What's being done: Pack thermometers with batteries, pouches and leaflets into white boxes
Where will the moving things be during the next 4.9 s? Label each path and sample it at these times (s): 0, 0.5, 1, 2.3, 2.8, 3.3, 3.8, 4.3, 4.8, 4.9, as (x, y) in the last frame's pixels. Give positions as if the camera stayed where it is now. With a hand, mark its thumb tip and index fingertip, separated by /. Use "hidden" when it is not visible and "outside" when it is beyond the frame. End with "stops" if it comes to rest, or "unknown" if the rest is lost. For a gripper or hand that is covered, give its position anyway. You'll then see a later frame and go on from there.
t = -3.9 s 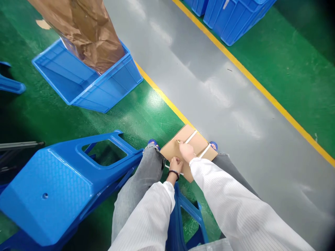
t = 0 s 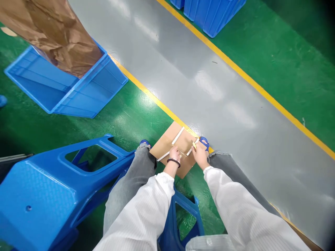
small yellow box cutter: (194, 145) (195, 148) (186, 152) (196, 138) (194, 136) (194, 137) (192, 127) (193, 137) (186, 143) (191, 147)
right hand: (193, 147)/(194, 146) (191, 152)/(194, 148) (185, 156)/(188, 153) (198, 135)/(196, 134) (200, 134)/(196, 129) (202, 139)/(195, 132) (193, 129)/(191, 129) (195, 136)/(190, 136) (192, 143)/(190, 144) (196, 147)/(194, 147)

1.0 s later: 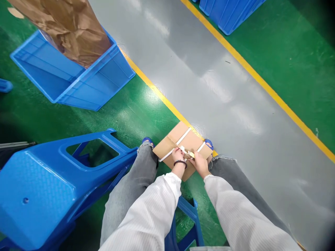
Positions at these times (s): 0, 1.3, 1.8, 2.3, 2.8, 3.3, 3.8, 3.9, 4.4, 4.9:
cardboard carton with white straps: (183, 149) (185, 146) (187, 148) (184, 153) (184, 149) (183, 149) (185, 154) (185, 155) (188, 156) (185, 153)
small yellow box cutter: (191, 154) (204, 141) (202, 138) (202, 140) (199, 129) (200, 139) (193, 145) (197, 150) (205, 165) (216, 158)
left hand: (180, 145)/(181, 146) (185, 159)/(183, 155) (181, 170)/(179, 169) (168, 186)/(167, 174) unknown
right hand: (189, 159)/(193, 155) (207, 138)/(205, 136) (208, 137)/(204, 131) (211, 143)/(203, 134) (200, 131)/(197, 131) (203, 139)/(197, 137) (199, 146)/(196, 146) (203, 151)/(201, 150) (211, 171)/(208, 163) (215, 157)/(216, 154)

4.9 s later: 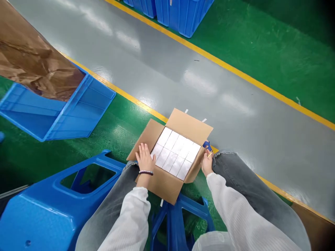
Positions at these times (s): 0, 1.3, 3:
small yellow box cutter: (207, 151) (174, 162) (194, 163)
clear plastic liner: (174, 155) (162, 179) (165, 176)
left hand: (153, 153)/(144, 144) (164, 187)/(161, 186) (153, 160)/(154, 155)
right hand: (205, 151)/(206, 148) (175, 166)/(170, 162) (198, 165)/(192, 160)

